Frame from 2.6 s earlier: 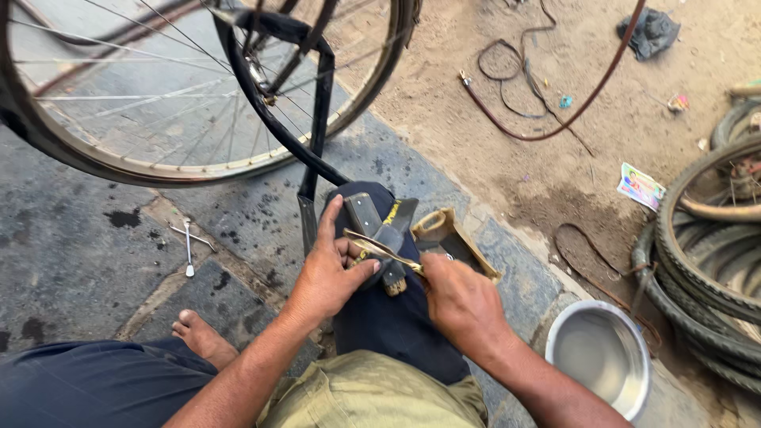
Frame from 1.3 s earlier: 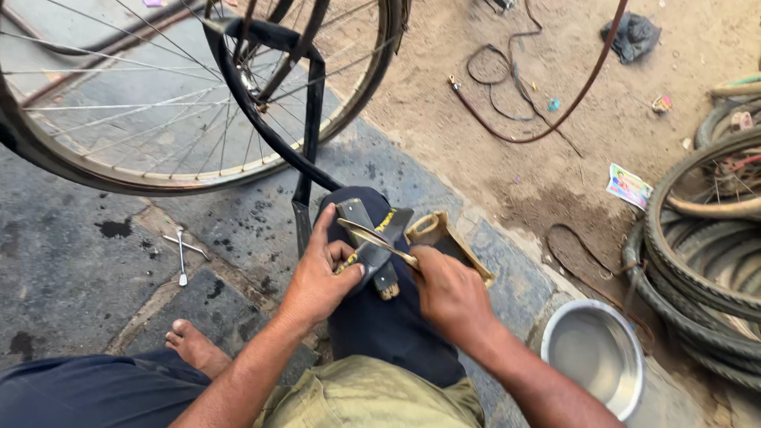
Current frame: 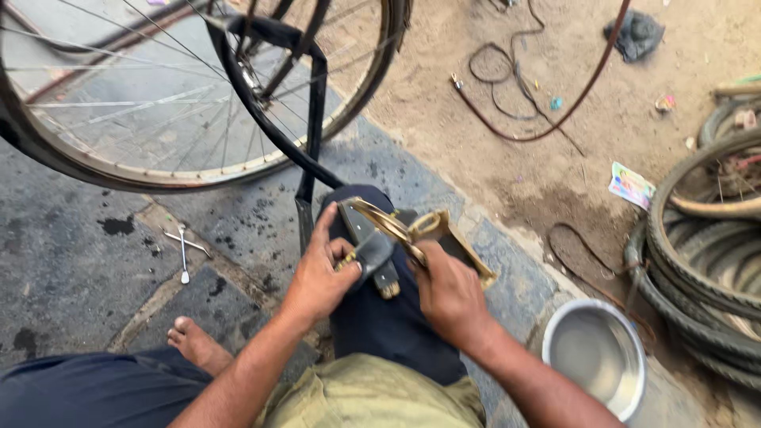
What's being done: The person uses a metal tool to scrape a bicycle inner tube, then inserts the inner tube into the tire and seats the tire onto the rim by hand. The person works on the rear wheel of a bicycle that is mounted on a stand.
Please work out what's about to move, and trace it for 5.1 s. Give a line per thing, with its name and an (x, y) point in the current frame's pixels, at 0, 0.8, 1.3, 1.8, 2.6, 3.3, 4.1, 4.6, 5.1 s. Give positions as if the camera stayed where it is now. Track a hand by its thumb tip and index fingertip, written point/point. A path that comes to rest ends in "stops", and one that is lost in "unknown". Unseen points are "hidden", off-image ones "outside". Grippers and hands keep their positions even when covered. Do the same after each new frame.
brass-handled scissors: (390, 228) (383, 236) (397, 239) (381, 252) (400, 245) (382, 239) (389, 240) (393, 250) (407, 247)
right hand: (413, 263)/(416, 248) (412, 276)/(417, 253) (416, 270)/(424, 259) (412, 283)/(418, 275) (414, 270)/(426, 264) (410, 272)/(419, 257) (410, 278)/(416, 265) (413, 288)/(423, 264) (418, 285)/(424, 271)

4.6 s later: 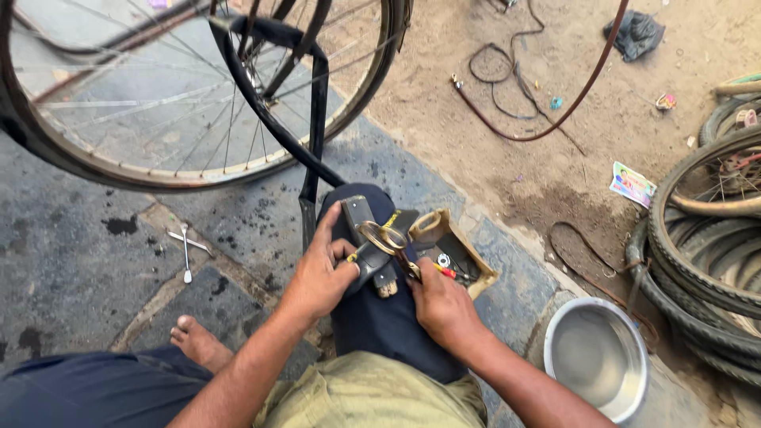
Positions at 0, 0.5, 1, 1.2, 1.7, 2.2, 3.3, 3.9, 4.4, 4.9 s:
brass-handled scissors: (395, 248) (408, 245) (394, 255) (411, 264) (388, 258) (402, 260) (386, 254) (387, 255) (404, 264) (392, 265)
left hand: (351, 269)/(334, 207) (350, 269)/(330, 207) (364, 272)/(334, 206) (368, 273)/(337, 208) (370, 271)/(338, 210) (371, 271)/(338, 210) (370, 272)/(337, 209) (371, 270)/(337, 204) (372, 270)/(342, 207) (361, 264)/(342, 203)
right hand: (414, 286)/(424, 262) (419, 283)/(425, 268) (419, 293)/(428, 266) (424, 288)/(432, 265) (419, 298)/(429, 288) (420, 285)/(426, 283) (416, 289)/(426, 283) (416, 291)/(424, 281) (422, 286)/(429, 276) (422, 301)/(427, 286)

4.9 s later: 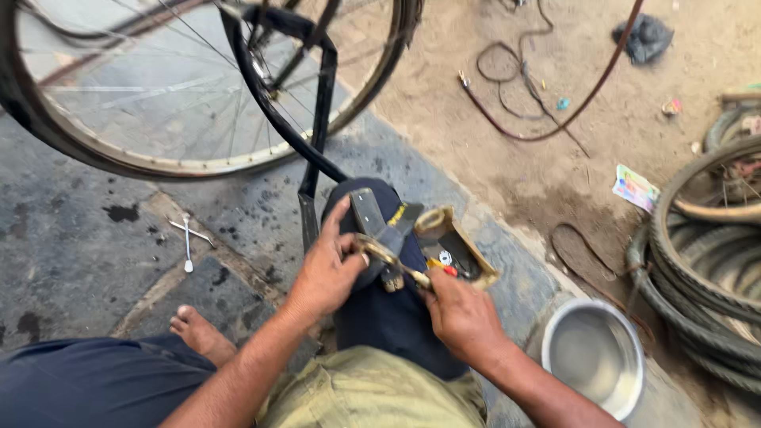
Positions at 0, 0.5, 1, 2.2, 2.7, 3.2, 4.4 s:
brass-handled scissors: (394, 260) (392, 257) (389, 253) (373, 237) (367, 229) (526, 234) hidden
rubber-covered wooden block: (376, 235) (372, 237) (367, 238) (361, 238) (355, 235) (496, 240) hidden
left hand: (363, 259)/(346, 197) (351, 258)/(339, 202) (343, 261)/(337, 201) (339, 257)/(332, 202) (320, 248)/(313, 197) (304, 261)/(314, 221) (336, 265)/(335, 256)
right hand: (423, 297)/(428, 283) (415, 286)/(426, 280) (412, 288)/(417, 272) (392, 269)/(401, 253) (368, 275)/(391, 255) (512, 275)/(523, 259) (422, 244)/(432, 223)

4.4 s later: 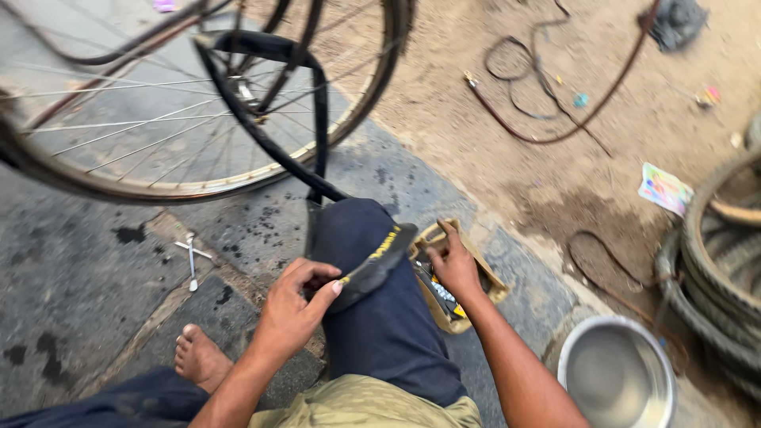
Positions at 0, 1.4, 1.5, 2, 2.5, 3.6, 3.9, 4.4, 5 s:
black inner tube: (319, 184) (41, 160) (33, 154) outside outside (155, 112) (206, 40) (237, 41) (265, 56)
left hand: (335, 285)/(335, 275) outside outside (27, 322)/outside (140, 284)/(122, 273) (203, 330)/(189, 329) (15, 247)/outside (47, 210)/(38, 202) (111, 207)/(155, 230)
right hand: (431, 254)/(441, 231) (269, 141)/(254, 98) (212, 104)/(185, 53) unknown

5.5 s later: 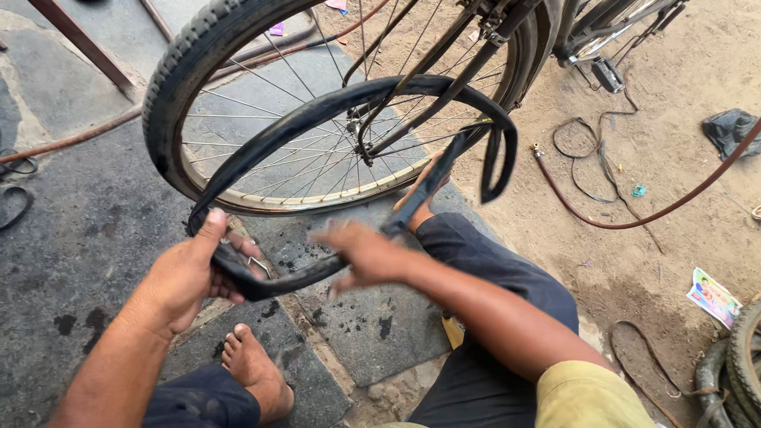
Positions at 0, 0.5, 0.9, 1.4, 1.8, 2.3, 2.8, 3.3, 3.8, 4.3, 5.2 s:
black inner tube: (339, 102) (454, 292) (478, 299) (468, 303) (391, 216) stops
left hand: (215, 216)/(247, 253) (386, 294)/(398, 296) (394, 325)/(387, 314) (208, 215)/(186, 189) (227, 193)/(135, 143) (222, 194)/(162, 143) (204, 196)/(175, 167) (149, 168)/(198, 170) (200, 134)/(241, 173) (206, 139)/(245, 169) (199, 143)/(239, 174)
right hand: (338, 293)/(318, 236) (566, 283)/(553, 256) (564, 325)/(549, 279) (590, 325)/(584, 285) (323, 292)/(321, 276) (336, 209)/(348, 211) (339, 211)/(352, 221) (285, 250)/(303, 242) (240, 257)/(235, 233) (414, 93)/(377, 107) (248, 174)/(250, 169)

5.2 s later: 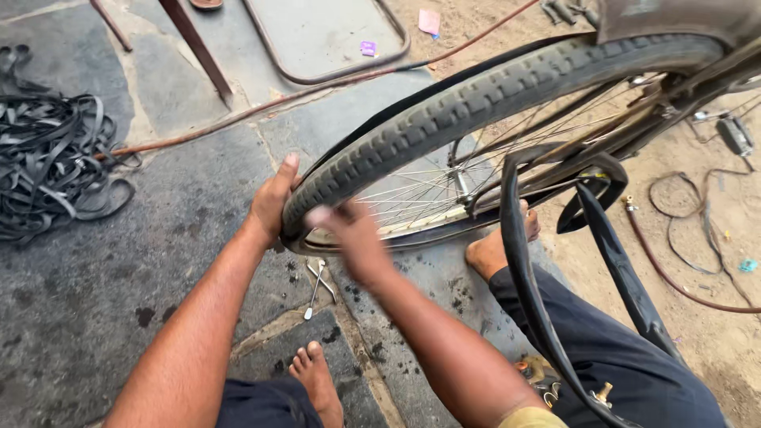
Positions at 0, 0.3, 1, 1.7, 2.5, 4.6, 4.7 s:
spoked bicycle wheel with tire: (470, 155) (474, 153) (483, 159) (466, 170) (479, 162) (487, 160) (485, 157)
left hand: (290, 160)/(318, 192) (297, 161)/(319, 192) (290, 160)/(320, 191) (292, 161)/(313, 201) (294, 156)/(308, 196) (305, 140)/(313, 184) (307, 138)/(307, 185)
right hand: (336, 200)/(336, 193) (487, 183)/(472, 151) (328, 239)/(322, 229) (314, 252)/(317, 224) (292, 269)/(294, 247) (518, 167)/(488, 147) (475, 176)/(451, 164)

